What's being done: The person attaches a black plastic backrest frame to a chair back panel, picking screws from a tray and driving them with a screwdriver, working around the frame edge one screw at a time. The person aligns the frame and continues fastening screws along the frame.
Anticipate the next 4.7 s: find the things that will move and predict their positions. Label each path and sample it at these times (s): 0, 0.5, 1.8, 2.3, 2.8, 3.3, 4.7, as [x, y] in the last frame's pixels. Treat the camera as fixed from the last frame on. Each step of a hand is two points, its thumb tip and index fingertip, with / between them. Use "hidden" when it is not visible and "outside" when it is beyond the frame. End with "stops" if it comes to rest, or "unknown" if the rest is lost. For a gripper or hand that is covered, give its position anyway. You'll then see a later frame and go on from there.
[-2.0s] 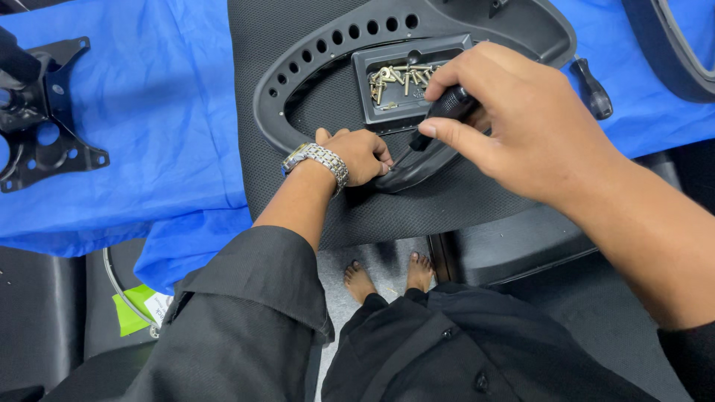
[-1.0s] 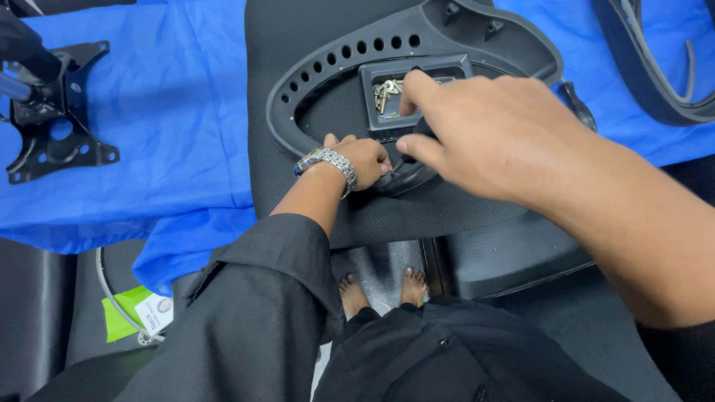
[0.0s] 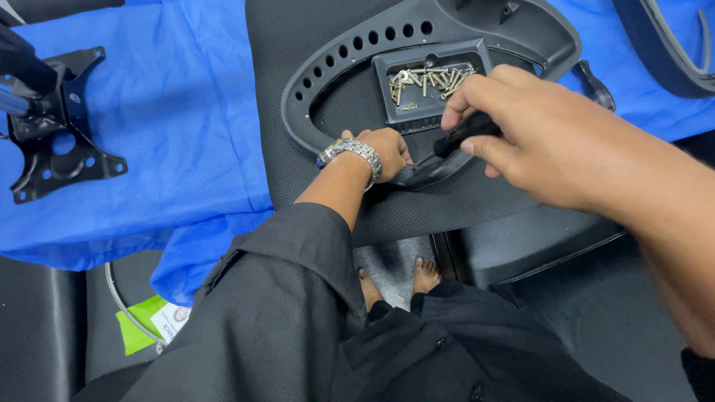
right hand: [460, 148]/[453, 117] [485, 136]/[457, 92] [475, 141]/[449, 88] [466, 140]/[445, 83] [459, 130]/[460, 84] [445, 126]/[460, 104] [474, 144]/[446, 106]

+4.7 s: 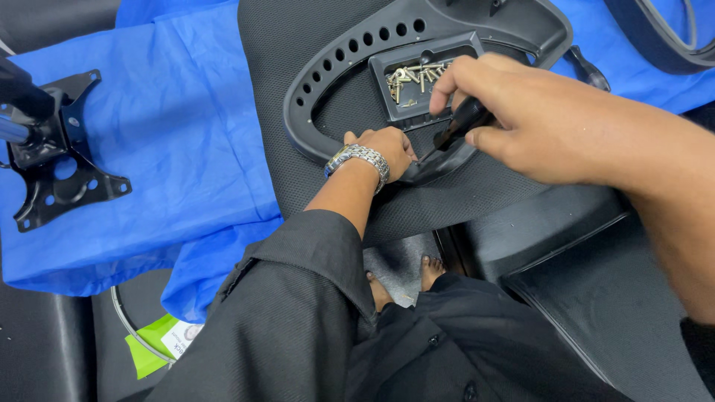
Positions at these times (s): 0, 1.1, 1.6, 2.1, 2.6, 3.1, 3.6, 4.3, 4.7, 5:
right hand: [474, 140]/[443, 104] [453, 129]/[447, 94] [452, 121]/[462, 85] [449, 128]/[464, 101] [456, 125]/[461, 89] [457, 129]/[449, 93] [449, 131]/[440, 94] [448, 116]/[456, 80] [456, 125]/[445, 86] [455, 128]/[442, 70]

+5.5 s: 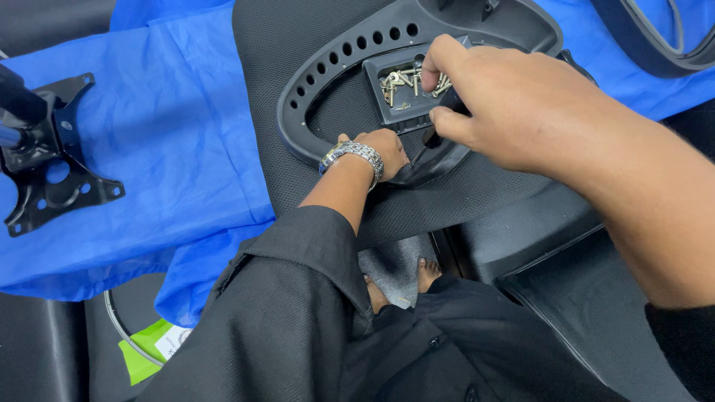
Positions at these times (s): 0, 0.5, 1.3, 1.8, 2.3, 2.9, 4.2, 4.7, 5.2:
black-handled screwdriver: [436, 130] [439, 127] [440, 130] [453, 111] [471, 114] [485, 117] [505, 120] [483, 176] [453, 214]
black plastic loop frame with a row of holes: [385, 37] [385, 37] [385, 37] [385, 37] [385, 37] [409, 52] [400, 29] [430, 33] [450, 44]
black tray of screws: [419, 83] [419, 83] [419, 83] [419, 83] [419, 83] [419, 83] [372, 93] [371, 91] [376, 93]
left hand: [407, 160]/[404, 166] [408, 160]/[404, 167] [404, 160]/[403, 166] [402, 163]/[398, 167] [393, 171]/[383, 177] [405, 187]/[390, 208] [365, 118]/[356, 145] [351, 132]/[343, 140] [345, 132]/[304, 124]
right hand: [446, 117]/[443, 77] [447, 125]/[430, 80] [444, 114]/[448, 67] [453, 99]/[463, 60] unknown

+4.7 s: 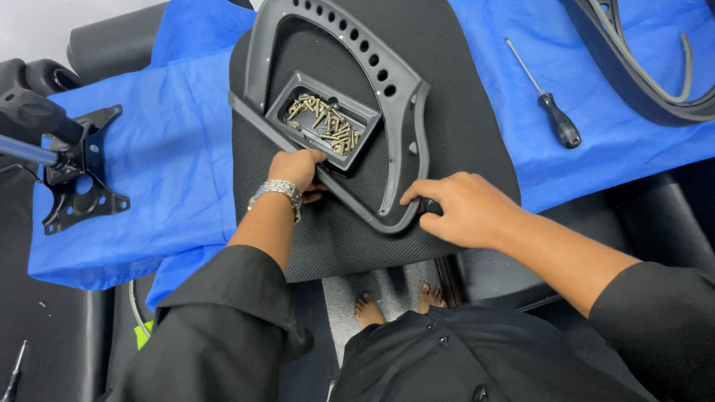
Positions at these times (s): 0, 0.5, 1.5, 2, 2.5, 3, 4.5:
black-handled screwdriver: [431, 207] [391, 243] [425, 179] [418, 185] [431, 179] [437, 163] [443, 199]
black plastic loop frame with a row of holes: [378, 67] [395, 78] [422, 106] [426, 105] [425, 99] [420, 104] [418, 96]
black tray of screws: [323, 121] [326, 123] [342, 118] [360, 118] [361, 126] [357, 117] [356, 116]
left hand: [321, 154]/[318, 160] [315, 155]/[281, 145] [342, 167]/[350, 159] [335, 162]/[350, 150] [320, 193]/[307, 142] [302, 184]/[307, 133] [338, 140]/[355, 119]
right hand: [431, 221]/[408, 201] [394, 256]/[359, 228] [397, 204]/[411, 167] [393, 211]/[407, 173] [431, 202]/[420, 165] [432, 180]/[402, 149] [447, 218]/[421, 161]

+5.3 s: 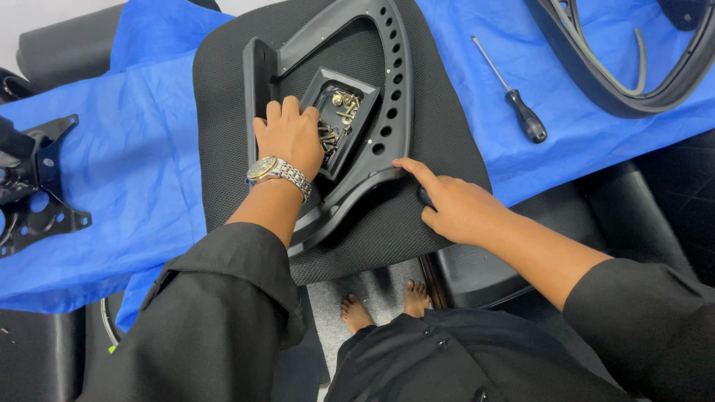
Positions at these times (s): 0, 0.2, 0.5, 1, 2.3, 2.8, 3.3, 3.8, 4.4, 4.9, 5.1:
black-handled screwdriver: [426, 197] [426, 195] [428, 195] [426, 195] [427, 193] [376, 156] [354, 165] [350, 157] [402, 138] stops
small metal screw: hidden hidden hidden hidden [326, 136] [341, 166] [321, 179] [320, 178] [330, 191] stops
left hand: [306, 136]/[313, 122] [313, 132]/[322, 126] [315, 122]/[322, 121] [325, 123]/[322, 116] [336, 138]/[328, 138] [346, 161]/[351, 172] [323, 180]/[325, 192] [321, 181]/[328, 187] [340, 203]/[333, 188] stops
right hand: [429, 215]/[399, 158] [429, 214]/[400, 157] [431, 213]/[401, 156] [430, 214]/[400, 157] [426, 210]/[400, 161] [354, 173]/[349, 158] [331, 180]/[323, 174] [324, 182]/[327, 179] [333, 190]/[334, 183] [342, 197]/[338, 193] [341, 196]/[337, 192]

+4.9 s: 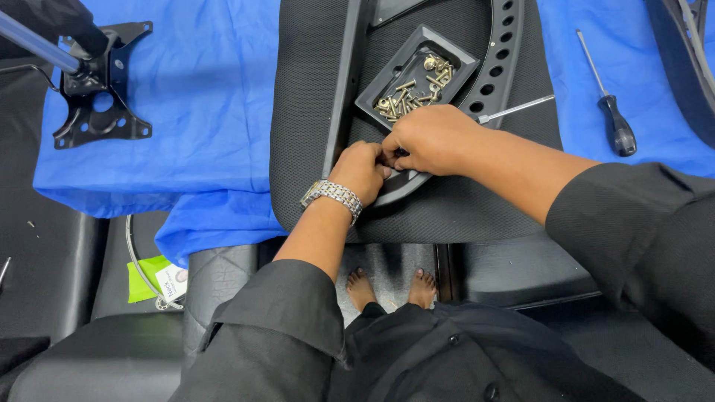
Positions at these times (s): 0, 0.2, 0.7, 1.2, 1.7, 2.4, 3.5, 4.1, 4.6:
black-handled screwdriver: [479, 119] [479, 120] [477, 121] [483, 136] [458, 85] [429, 105] [426, 116] [424, 114] [413, 122]
small metal screw: [384, 163] [384, 162] [387, 161] [391, 164] [397, 164] stops
right hand: [399, 167]/[395, 162] [398, 166]/[394, 161] [398, 160]/[395, 156] [419, 144]/[407, 131] [426, 74]/[440, 33] [398, 110]/[404, 74] [425, 130]/[427, 86] [421, 126]/[423, 84] [409, 132]/[409, 94]

